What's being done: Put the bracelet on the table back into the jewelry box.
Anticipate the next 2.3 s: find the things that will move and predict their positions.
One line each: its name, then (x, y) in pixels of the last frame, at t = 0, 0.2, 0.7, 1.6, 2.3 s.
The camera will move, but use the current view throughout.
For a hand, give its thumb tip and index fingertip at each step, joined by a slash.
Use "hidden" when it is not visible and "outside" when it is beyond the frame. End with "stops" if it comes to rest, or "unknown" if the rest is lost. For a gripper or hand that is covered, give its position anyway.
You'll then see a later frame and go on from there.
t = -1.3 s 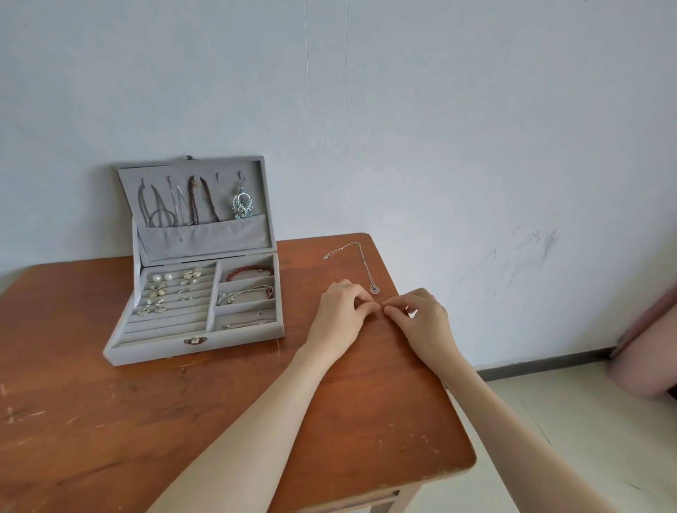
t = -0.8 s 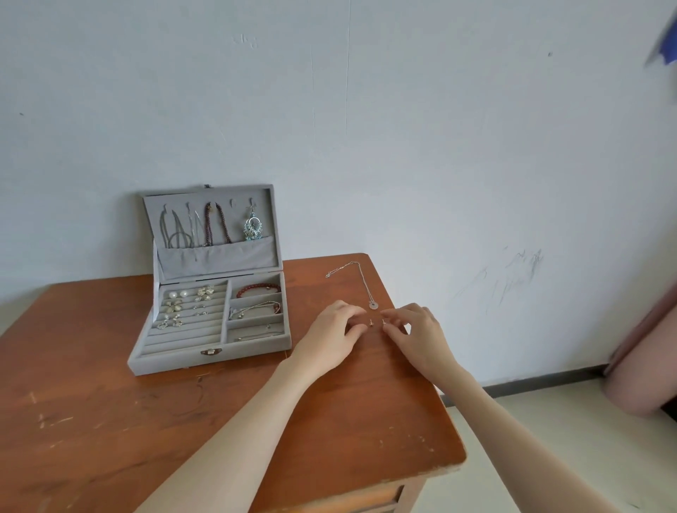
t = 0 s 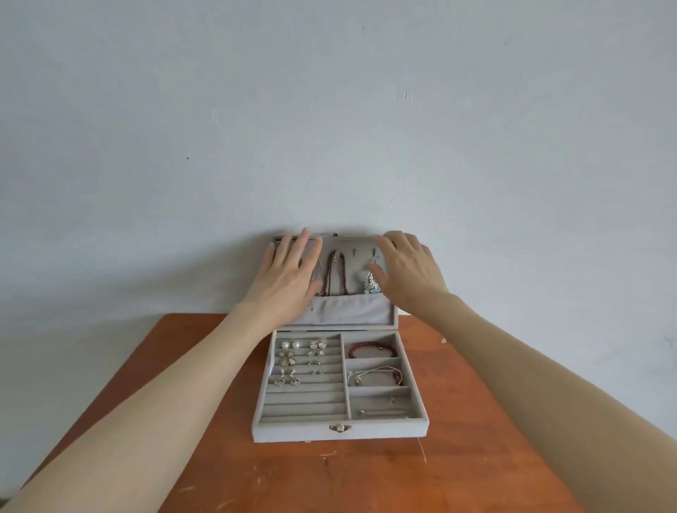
gray jewelry box with hinged lid: (337, 329) (337, 330) (337, 335) (336, 378) (335, 381)
left hand: (318, 275)/(317, 233) (315, 275)/(310, 238) (278, 291)/(316, 255) (306, 437)/(331, 403) (311, 442)/(320, 394)
right hand: (373, 257)/(373, 233) (360, 247)/(362, 232) (368, 263)/(372, 266) (370, 417)/(361, 384) (363, 422)/(362, 389)

